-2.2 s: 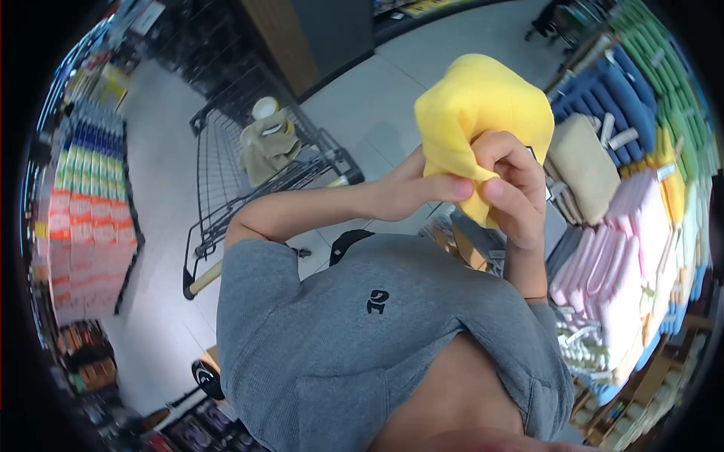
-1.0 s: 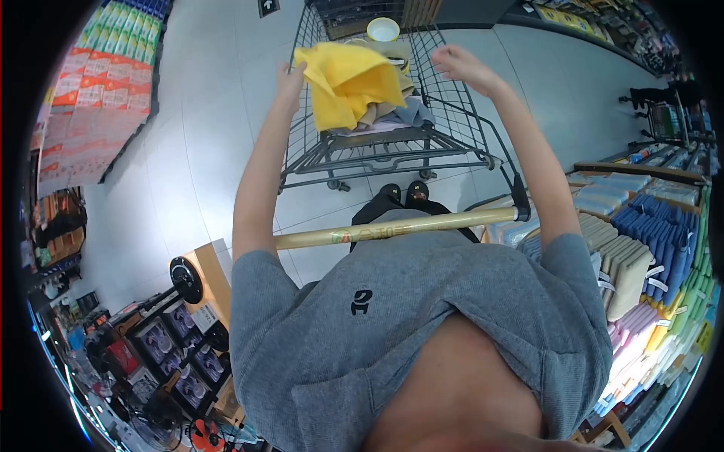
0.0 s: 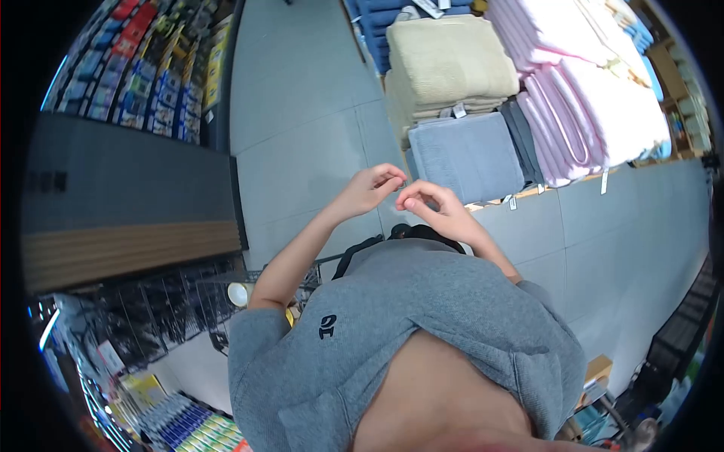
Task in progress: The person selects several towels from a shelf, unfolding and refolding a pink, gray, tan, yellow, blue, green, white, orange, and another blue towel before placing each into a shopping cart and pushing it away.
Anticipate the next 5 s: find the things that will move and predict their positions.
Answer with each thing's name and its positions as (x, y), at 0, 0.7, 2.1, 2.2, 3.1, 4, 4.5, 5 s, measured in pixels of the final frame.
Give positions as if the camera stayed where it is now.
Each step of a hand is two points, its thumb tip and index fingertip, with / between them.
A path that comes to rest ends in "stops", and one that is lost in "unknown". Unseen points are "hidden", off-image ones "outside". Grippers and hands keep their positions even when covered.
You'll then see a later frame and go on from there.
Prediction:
dark blue towel: outside outside outside outside (201, 241) (184, 324) (212, 305) (266, 331)
left hand: (399, 180)/(402, 180) (316, 138)/(322, 140) outside outside (189, 215)/(185, 217) (158, 347)/(160, 348) (157, 309)/(160, 317) (260, 347)/(272, 356)
right hand: (408, 204)/(401, 203) (393, 115)/(387, 116) outside outside (139, 258)/(143, 262) (165, 309)/(171, 310) (194, 292)/(200, 291) (242, 345)/(248, 344)

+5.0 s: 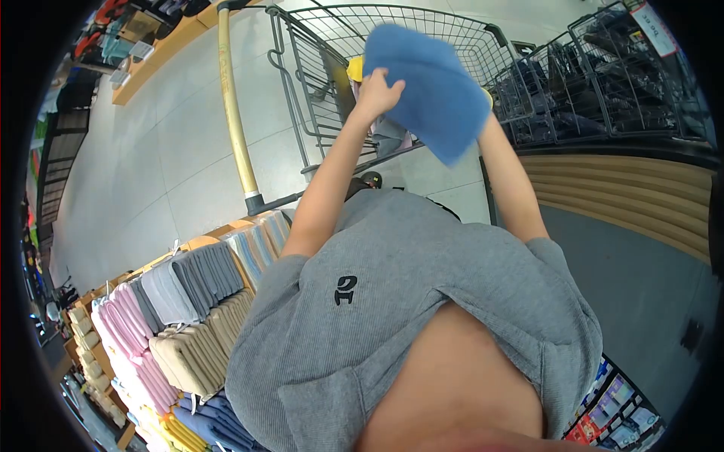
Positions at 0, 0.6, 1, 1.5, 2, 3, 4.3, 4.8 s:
dark blue towel: (428, 90) (399, 85) stops
green towel: hidden hidden hidden outside outside outside (306, 365) (361, 276)
left hand: (398, 78)/(382, 64) (430, 161)/(428, 154) (416, 211)/(414, 201) (352, 312)/(348, 301) outside outside (286, 415)/(287, 394) (329, 355)/(348, 322)
right hand: (451, 75)/(442, 75) (435, 165)/(426, 167) (407, 212)/(405, 217) (354, 303)/(355, 301) outside unknown

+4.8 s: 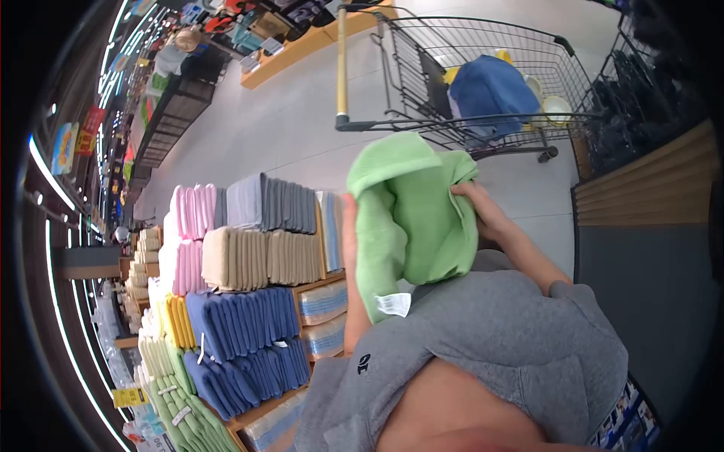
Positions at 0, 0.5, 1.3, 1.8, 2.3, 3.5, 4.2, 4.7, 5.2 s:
green towel: (413, 215) (528, 159) (449, 9) (483, 16) (473, 67) stops
wire shopping cart: (475, 85) (475, 85) (475, 85) (475, 85) (475, 70) (475, 64) (484, 75) (470, 77) (476, 62)
left hand: (342, 194)/(372, 181) (529, 132)/(556, 148) outside (455, 16)/(454, 14) (409, 54)/(413, 53) (345, 76)/(345, 94) (405, 136)/(403, 150) (456, 148)/(449, 153) (521, 151)/(518, 140)
right hand: (452, 189)/(447, 185) (522, 175)/(509, 158) (581, 55)/(561, 42) outside/(491, 2) (528, 87)/(533, 82) (533, 112)/(539, 108) (556, 99)/(561, 96) (522, 113)/(520, 119) (581, 87)/(577, 84)

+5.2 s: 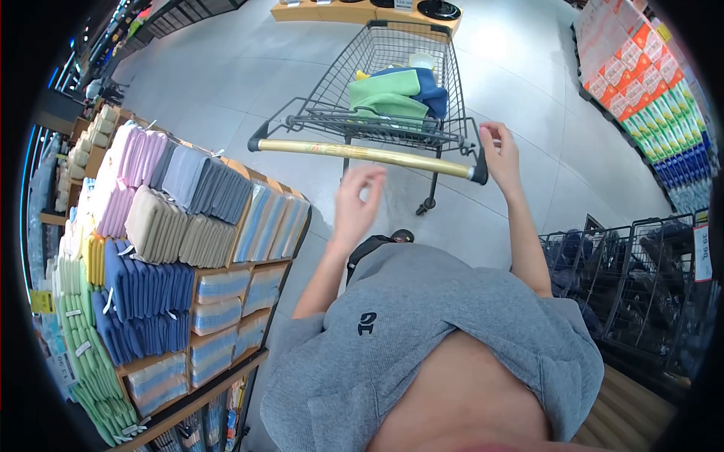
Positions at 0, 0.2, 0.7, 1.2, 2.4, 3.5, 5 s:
wire shopping cart: (390, 96) (380, 83) (350, 62) (338, 55) (297, 44) (235, 55) (196, 79)
left hand: (381, 180)/(381, 169) (309, 135)/(306, 131) (368, 98)/(361, 93) (366, 77)/(356, 65) (308, 44)/(302, 44) (235, 50)/(230, 51) (189, 68)/(185, 70)
right hand: (482, 130)/(483, 128) (444, 109)/(448, 107) (396, 56)/(405, 63) (383, 30)/(389, 34) (314, 12)/(321, 15) (238, 34)/(245, 34) (191, 54)/(197, 53)

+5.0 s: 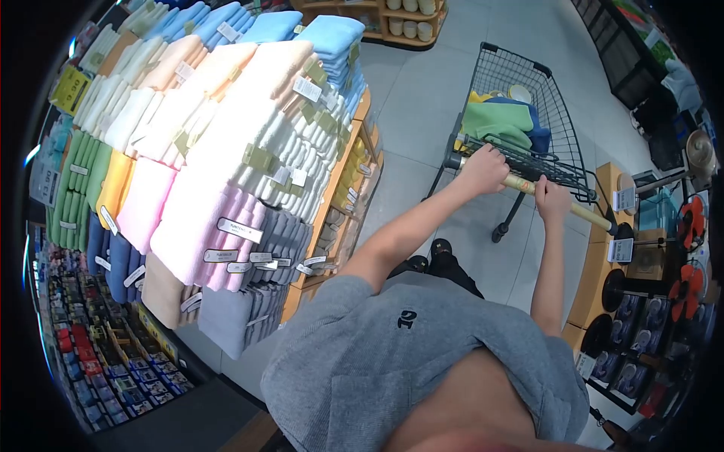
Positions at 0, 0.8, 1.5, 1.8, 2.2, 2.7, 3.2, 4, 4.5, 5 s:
wire shopping cart: (515, 130) (548, 98) (569, 95) (535, 97) (410, 34) stops
left hand: (499, 183)/(495, 171) (532, 168)/(523, 163) (568, 186)/(573, 176) (498, 138)/(497, 135) (312, 127)/(301, 125) (301, 158)/(305, 156) (265, 161)/(265, 159) (288, 132)/(280, 133) (288, 131)/(279, 132) (294, 127)/(252, 144)
right hand: (541, 175)/(543, 189) (560, 156)/(563, 168) (601, 148)/(602, 159) (614, 137)/(608, 146) (487, 91)/(488, 99) (284, 108)/(280, 105) (260, 103)/(260, 97) (287, 119)/(282, 117) (281, 117)/(282, 113) (273, 121)/(269, 115)

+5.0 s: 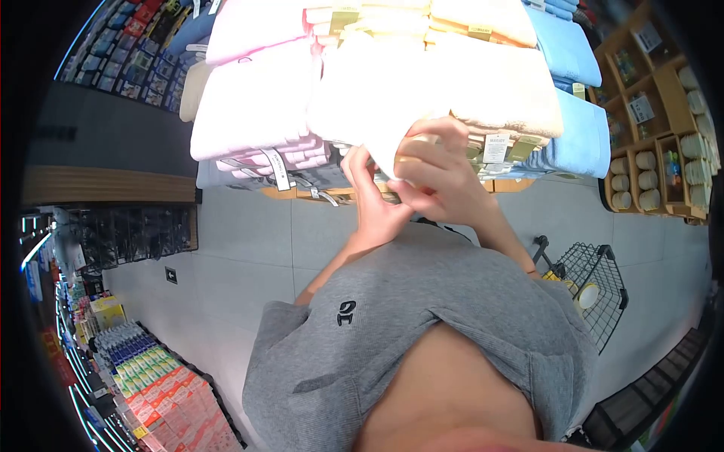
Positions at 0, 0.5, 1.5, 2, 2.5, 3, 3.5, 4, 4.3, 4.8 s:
white towel: (379, 102) (385, 107) (372, 188) (426, 304) (538, 326) (559, 359) (543, 356) stops
left hand: (420, 183)/(370, 141) (367, 165)/(351, 143) (296, 283)/(312, 262) (487, 378)/(519, 367) (560, 348)/(585, 331) (574, 375)/(577, 371) (537, 403)/(532, 401) (543, 397)/(536, 399) (533, 409)/(530, 410) (542, 360)/(549, 357)
right hand: (397, 180)/(401, 172) (426, 142)/(435, 134) (553, 232)/(533, 208) (465, 274)/(470, 254) (565, 369)/(571, 353) (567, 401)/(569, 395) (607, 433)/(608, 432) (610, 365)/(614, 366) (603, 377)/(609, 381) (561, 324)/(568, 323)

